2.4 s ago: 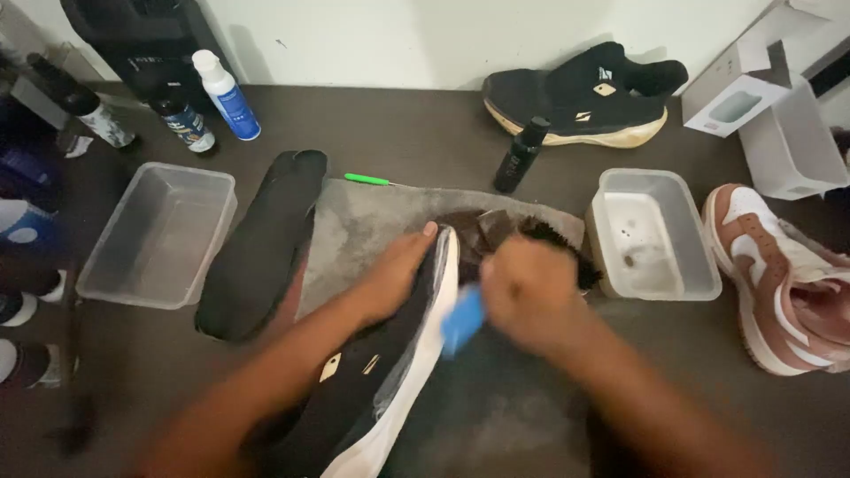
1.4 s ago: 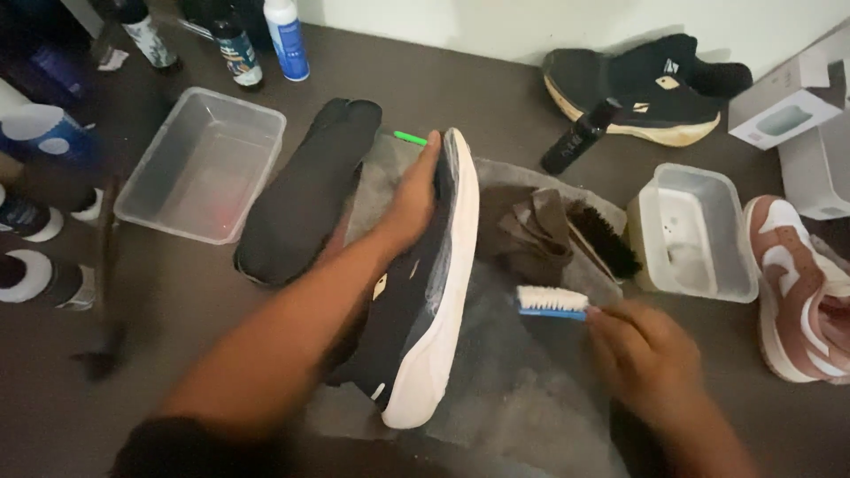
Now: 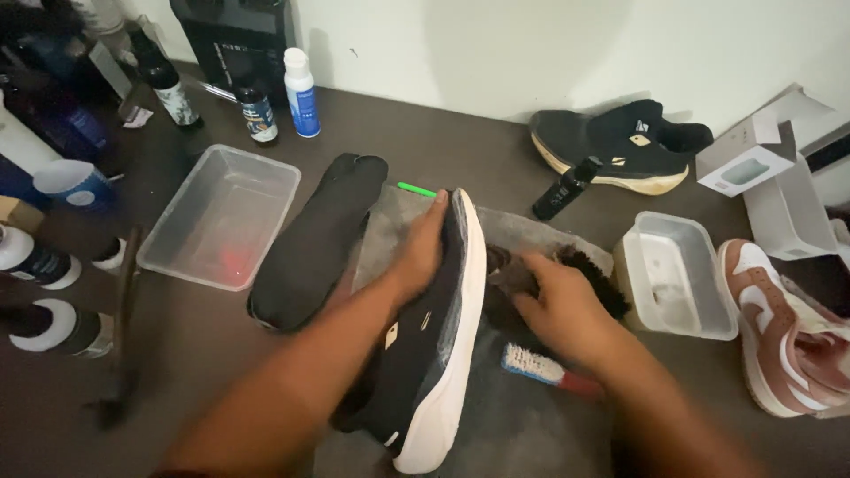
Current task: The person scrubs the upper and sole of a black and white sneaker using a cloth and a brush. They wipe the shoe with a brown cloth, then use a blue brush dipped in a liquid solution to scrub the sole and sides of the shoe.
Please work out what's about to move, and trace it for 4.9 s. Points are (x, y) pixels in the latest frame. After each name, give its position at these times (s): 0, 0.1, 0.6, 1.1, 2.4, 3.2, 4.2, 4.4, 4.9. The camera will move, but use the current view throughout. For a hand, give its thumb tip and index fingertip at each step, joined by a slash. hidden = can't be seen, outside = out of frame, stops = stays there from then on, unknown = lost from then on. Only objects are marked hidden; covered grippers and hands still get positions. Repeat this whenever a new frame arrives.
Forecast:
black sneaker with white sole: (428, 335) (430, 330) (433, 331) (437, 346) (435, 332) (434, 325) (444, 338) (441, 314) (441, 323)
brown cloth: (511, 276) (518, 256) (468, 175) (475, 227) (503, 209) (490, 454) (512, 324) (493, 381) outside
left hand: (449, 193)/(462, 205) (447, 192)/(462, 202) (449, 216)/(466, 212) (465, 209)/(472, 218) (453, 197)/(468, 217) (453, 190)/(467, 228) (465, 198)/(453, 232) (459, 196)/(453, 232) (452, 192)/(468, 229)
right hand: (514, 297)/(512, 265) (531, 270)/(518, 223) (492, 203)/(475, 157) (513, 257)/(470, 221) (544, 250)/(519, 171) outside/(478, 450) (497, 350)/(519, 296) (481, 403)/(497, 351) outside

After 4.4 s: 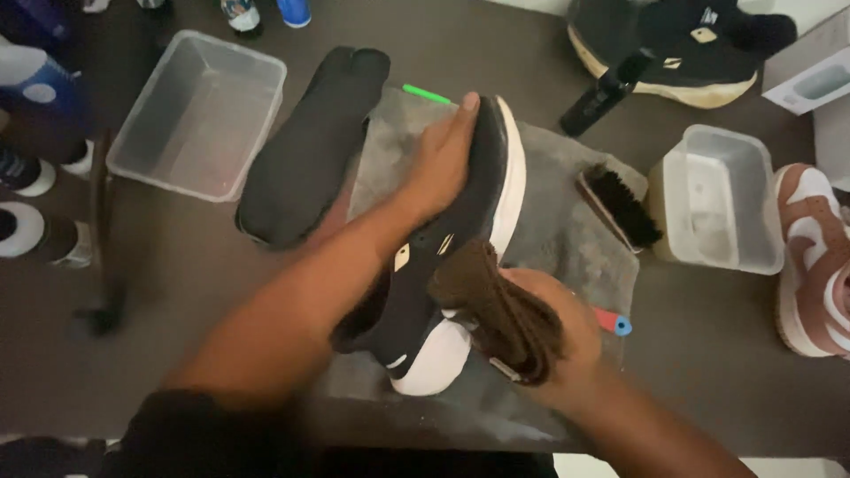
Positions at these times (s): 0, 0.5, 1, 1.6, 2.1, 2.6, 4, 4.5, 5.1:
black sneaker with white sole: (445, 239) (444, 249) (444, 243) (438, 253) (439, 260) (456, 260) (460, 250) stops
blue and red scrub brush: (604, 319) (604, 319) (604, 319) (604, 319) (604, 319) (604, 319) (581, 293) stops
brown cloth: (498, 312) (409, 450) (498, 308) (656, 309) (549, 136) (541, 142) (548, 157) stops
left hand: (471, 97)/(462, 145) (462, 89)/(480, 142) (465, 90)/(468, 146) (460, 90)/(481, 127) (456, 99)/(475, 117) (475, 95)/(477, 131) (481, 95)/(496, 119) stops
right hand: (484, 334)/(504, 280) outside/(412, 421) (513, 350)/(492, 294) (658, 359)/(657, 259) (558, 130)/(578, 91) (558, 157)/(569, 140) (573, 312)/(574, 277) stops

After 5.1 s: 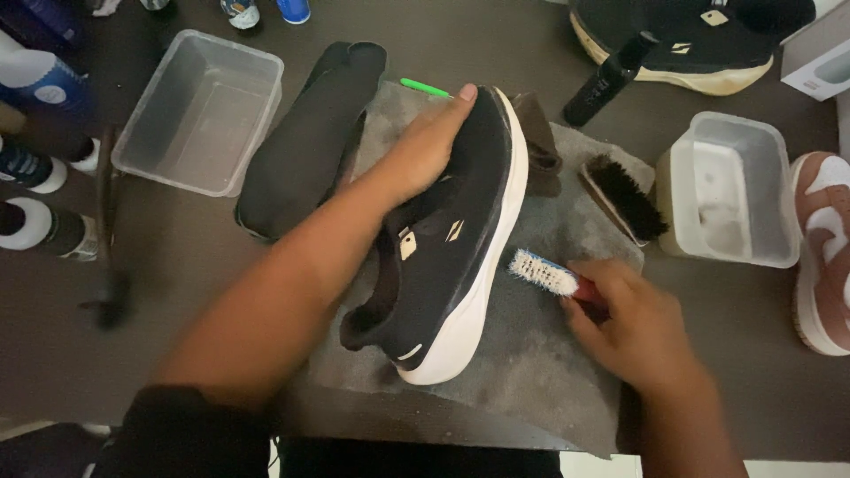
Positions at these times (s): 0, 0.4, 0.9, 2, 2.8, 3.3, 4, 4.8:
black sneaker with white sole: (452, 242) (474, 244) (487, 253) (533, 256) (556, 254) (547, 254) (514, 277) (524, 280)
blue and red scrub brush: (568, 284) (587, 275) (619, 266) (640, 250) (649, 247) (650, 244) (649, 252) (634, 247)
left hand: (467, 86)/(491, 114) (489, 98)/(481, 116) (481, 109)/(503, 147) (529, 87)/(492, 122) (582, 144)/(530, 129) (541, 143)/(534, 135) (531, 150)/(537, 164) (511, 168)/(526, 178)
right hand: (570, 309)/(573, 268) (586, 297)/(597, 253) (614, 281)/(636, 250) (635, 274)/(658, 245) (642, 280)/(660, 256) (641, 284)/(665, 258) (649, 276)/(665, 245) (638, 269)/(656, 242)

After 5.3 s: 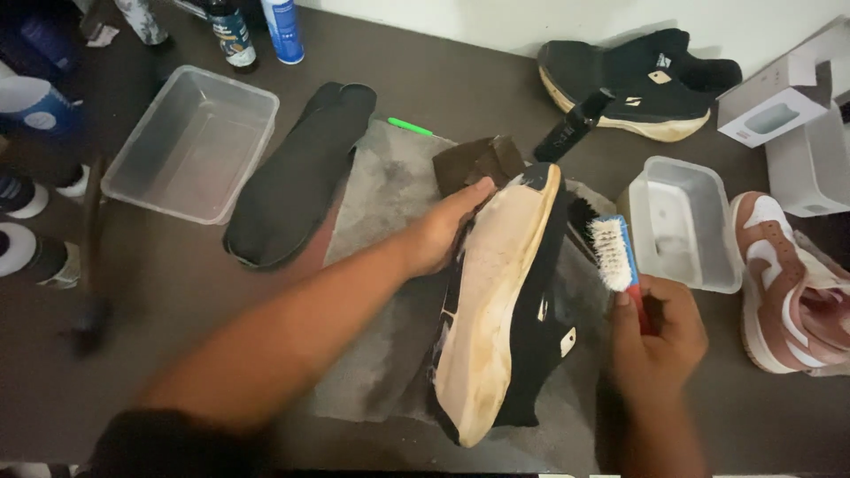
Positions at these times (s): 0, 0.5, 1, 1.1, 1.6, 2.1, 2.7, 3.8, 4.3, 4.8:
black sneaker with white sole: (501, 305) (502, 307) (495, 302) (495, 302) (495, 302) (494, 306) (489, 307) (497, 294) stops
blue and red scrub brush: (623, 275) (613, 277) (586, 276) (578, 279) (581, 272) (586, 288) stops
brown cloth: (475, 165) (475, 165) (494, 160) (494, 160) (483, 149) (468, 137) (515, 182) (500, 309) (485, 399) (448, 246)
left hand: (487, 180)/(523, 200) (501, 158)/(462, 199) (478, 169)/(476, 152) (482, 172)/(471, 138) (469, 166)/(450, 154) (450, 125)/(434, 131) (502, 207)/(515, 175) (461, 358)/(486, 332) (459, 440)/(472, 420) (401, 293)/(411, 225)
right hand: (628, 292)/(632, 289) (628, 294)/(636, 287) (602, 295)/(614, 278) (595, 298)/(606, 281) (602, 295)/(607, 278) (521, 428)/(521, 326) (494, 448)/(518, 313) (488, 427)/(529, 312) (501, 432)/(537, 305) (497, 412)/(534, 293)

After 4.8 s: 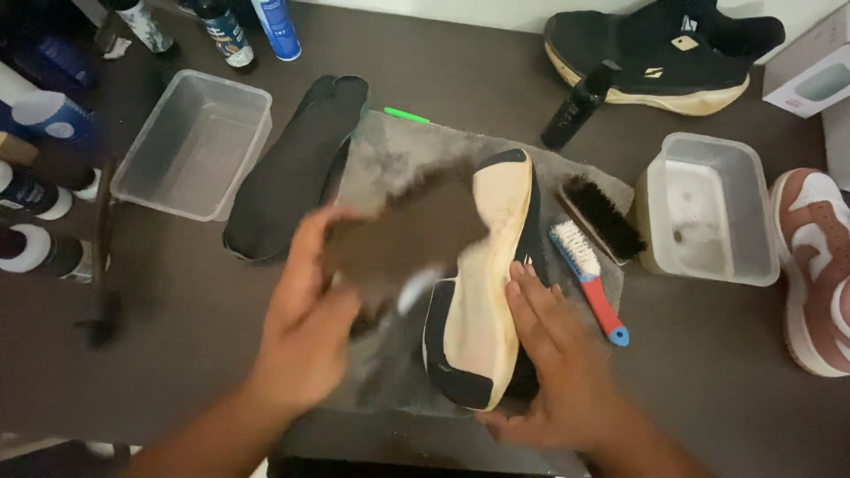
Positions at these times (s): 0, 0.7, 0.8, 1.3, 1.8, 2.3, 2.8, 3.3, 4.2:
black sneaker with white sole: (485, 281) (480, 299) (479, 304) (483, 259) (479, 281) (478, 281) (482, 279) (474, 287) (495, 281)
brown cloth: (405, 239) (526, 193) (525, 219) (465, 343) (380, 228) (407, 168) (398, 170) stops
left hand: (356, 289)/(365, 218) (481, 229)/(516, 202) (470, 252)/(512, 232) (428, 375)/(451, 351) (346, 217)/(358, 186) (399, 218)/(434, 186) (474, 211)/(439, 208) (437, 173)/(444, 192) (467, 175)/(511, 204)
right hand: (475, 412)/(511, 288) (472, 413)/(503, 293) (472, 412)/(505, 294) (467, 418)/(496, 302) (472, 418)/(502, 290) (473, 417)/(502, 292) (466, 411)/(475, 337) (488, 422)/(455, 411) (612, 311)/(636, 290)

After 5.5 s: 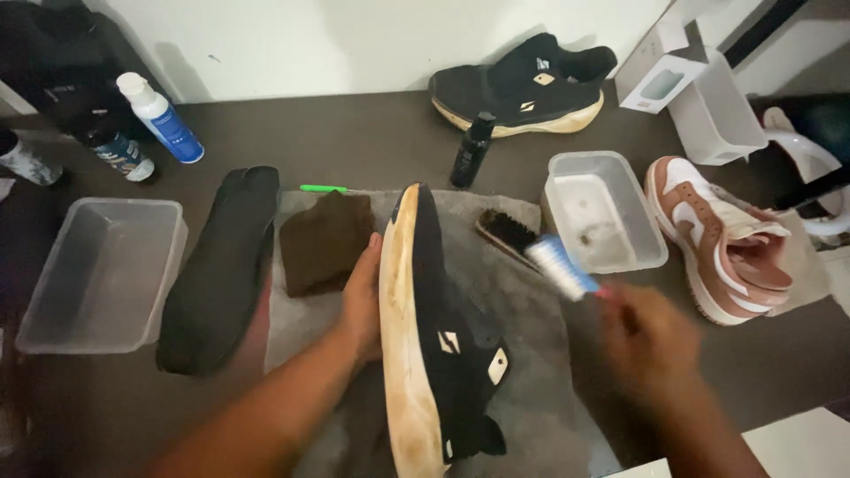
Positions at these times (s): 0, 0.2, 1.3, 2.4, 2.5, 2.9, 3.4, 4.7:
black sneaker with white sole: (436, 339) (435, 337) (432, 327) (427, 326) (427, 326) (427, 324) (426, 326) (419, 318)
blue and red scrub brush: (584, 281) (635, 212) (610, 226) (609, 228) (609, 228) (610, 227) (609, 228) (652, 206)
left hand: (376, 239)/(436, 249) (376, 239)/(428, 256) (383, 242)/(423, 250) (378, 244)/(415, 253) (379, 244)/(416, 253) (380, 244)/(413, 254) (378, 246)/(410, 257) (389, 257)/(406, 255)
right hand: (608, 303)/(605, 291) (653, 243)/(654, 208) (623, 231)/(619, 227) (624, 238)/(621, 223) (622, 239)/(623, 229) (625, 235)/(620, 221) (625, 237)/(622, 223) (670, 231)/(679, 197)

